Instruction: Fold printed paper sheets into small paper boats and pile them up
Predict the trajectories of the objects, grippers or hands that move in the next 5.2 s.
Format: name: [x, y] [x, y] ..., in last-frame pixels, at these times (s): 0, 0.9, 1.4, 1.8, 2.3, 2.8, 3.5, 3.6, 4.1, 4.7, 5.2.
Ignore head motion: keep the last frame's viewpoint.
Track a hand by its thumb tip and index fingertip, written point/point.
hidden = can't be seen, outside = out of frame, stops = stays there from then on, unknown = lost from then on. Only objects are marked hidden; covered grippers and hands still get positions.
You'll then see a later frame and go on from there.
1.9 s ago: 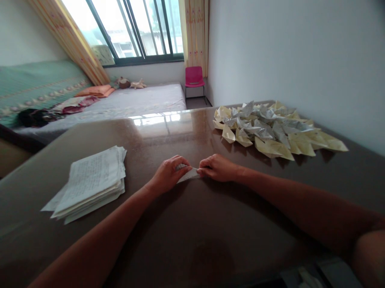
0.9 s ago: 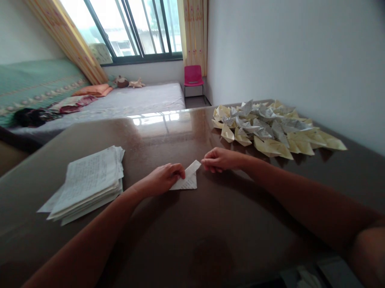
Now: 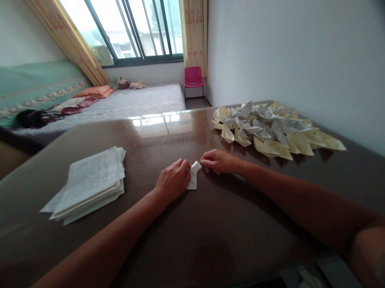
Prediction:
white printed paper folded into a boat: [192, 177] [193, 179] [193, 179] [193, 173] [191, 170] [188, 170] [189, 164] [189, 164] [190, 162] [192, 170] [192, 168]
left hand: [190, 171]/[190, 171] [193, 174]/[194, 170] [198, 192]/[198, 173] [190, 179]/[194, 172] [190, 174]/[192, 170] [188, 171]/[187, 176] [178, 160]/[181, 170] [179, 164]/[181, 172] [179, 166]/[179, 172] [183, 172]/[180, 177] [191, 174]/[188, 165]
right hand: [201, 163]/[202, 168] [207, 170]/[196, 170] [205, 166]/[195, 167] [200, 166]/[196, 168] [199, 168]/[193, 169] [197, 170]/[198, 171] [202, 162]/[209, 166] [202, 163]/[209, 167] [201, 161]/[210, 166] [197, 178]/[187, 157] [195, 178]/[187, 162]

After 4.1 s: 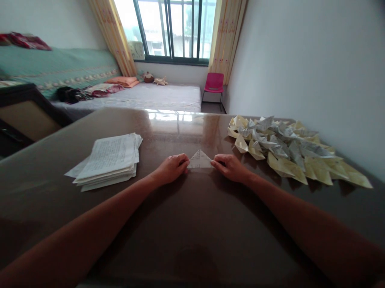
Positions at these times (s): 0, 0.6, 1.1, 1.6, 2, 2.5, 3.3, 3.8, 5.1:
white printed paper folded into a boat: [200, 162] [202, 170] [202, 168] [202, 167] [204, 168] [204, 171] [205, 173] [206, 172] [211, 173]
left hand: [189, 163]/[188, 169] [193, 170]/[189, 174] [201, 173]/[199, 164] [201, 169]/[203, 161] [201, 170]/[203, 163] [200, 172]/[204, 163] [193, 170]/[197, 168] [196, 174]/[202, 175] [207, 183]/[208, 183]
right hand: [211, 164]/[220, 170] [205, 178]/[199, 156] [203, 178]/[198, 161] [204, 175]/[199, 160] [205, 175]/[198, 161] [206, 174]/[199, 157] [211, 171]/[207, 168] [218, 175]/[212, 175] [218, 170]/[204, 164]

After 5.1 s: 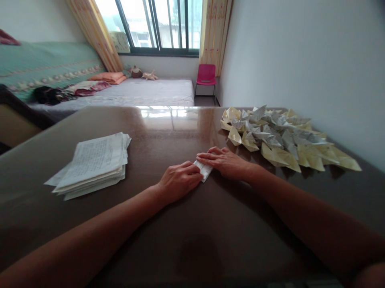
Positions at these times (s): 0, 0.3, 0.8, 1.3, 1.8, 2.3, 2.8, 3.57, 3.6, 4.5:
white printed paper folded into a boat: [204, 169] [204, 168] [204, 170] [202, 169] [202, 169] [201, 169] [201, 169] [200, 172] [200, 173] [196, 189]
left hand: [200, 180]/[202, 180] [201, 182]/[202, 180] [196, 177]/[200, 173] [195, 175]/[196, 174] [193, 168]/[196, 161] [193, 165]/[196, 159] [190, 172]/[198, 167] [185, 175]/[189, 175] [186, 174]/[189, 174] [190, 185]/[187, 179]
right hand: [212, 165]/[197, 160] [210, 166]/[196, 161] [210, 173]/[201, 167] [212, 171]/[207, 172] [206, 163]/[206, 166] [207, 163]/[205, 160] [211, 168]/[209, 169] [201, 166]/[206, 164] [201, 167]/[206, 165] [200, 160]/[199, 163]

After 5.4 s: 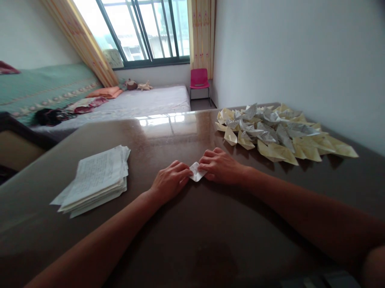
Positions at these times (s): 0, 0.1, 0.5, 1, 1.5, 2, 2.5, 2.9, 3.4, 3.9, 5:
left hand: [189, 177]/[193, 176] [190, 178]/[193, 177] [188, 169]/[191, 166] [190, 168]/[191, 165] [186, 180]/[195, 172] [188, 177]/[188, 168] [187, 173]/[188, 168] [190, 171]/[189, 167] [193, 173]/[192, 162] [193, 171]/[196, 160] [194, 174]/[196, 164]
right hand: [203, 176]/[200, 172] [204, 178]/[201, 176] [201, 169]/[202, 171] [202, 170]/[199, 163] [209, 179]/[205, 178] [207, 161]/[208, 162] [201, 168]/[202, 167] [198, 165]/[198, 169] [196, 164]/[195, 167] [194, 166]/[195, 165] [193, 167]/[194, 168]

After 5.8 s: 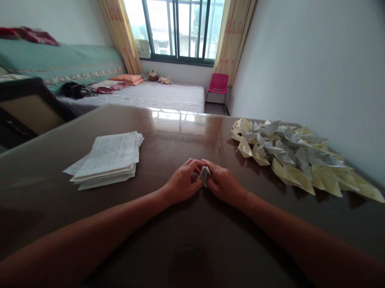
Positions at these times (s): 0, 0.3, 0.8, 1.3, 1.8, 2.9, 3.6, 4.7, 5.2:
white printed paper folded into a boat: [205, 174] [205, 172] [204, 174] [201, 178] [201, 178] [193, 160] stops
left hand: [201, 179]/[207, 169] [205, 178]/[208, 170] [199, 177]/[201, 168] [197, 178]/[200, 173] [196, 178]/[198, 173] [187, 162]/[189, 160] [189, 162]/[192, 165] [196, 166]/[195, 161] [195, 167]/[194, 159]
right hand: [206, 177]/[199, 161] [207, 177]/[200, 160] [210, 176]/[207, 168] [207, 179]/[204, 173] [204, 178]/[202, 174] [200, 162]/[195, 158] [203, 163]/[196, 162] [198, 163]/[194, 155] [198, 162]/[198, 159]

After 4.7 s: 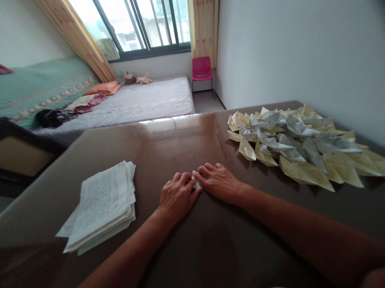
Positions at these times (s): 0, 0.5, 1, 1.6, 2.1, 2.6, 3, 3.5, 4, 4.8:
white printed paper folded into a boat: [197, 183] [197, 182] [198, 181] [198, 181] [197, 180] [197, 180] [194, 168] [192, 163] [190, 166] [193, 170]
left hand: [200, 189]/[198, 181] [200, 190]/[196, 179] [196, 183]/[195, 171] [193, 179]/[196, 176] [192, 177]/[194, 177] [191, 176]/[191, 177] [182, 168]/[181, 168] [188, 177]/[185, 162] [188, 174]/[185, 175] [189, 176]/[187, 174]
right hand: [202, 183]/[195, 175] [201, 182]/[200, 177] [199, 181]/[199, 176] [198, 178]/[198, 180] [200, 175]/[198, 177] [201, 172]/[200, 174] [205, 160]/[207, 161] [206, 159]/[207, 160] [205, 160]/[208, 161] [198, 172]/[200, 170]

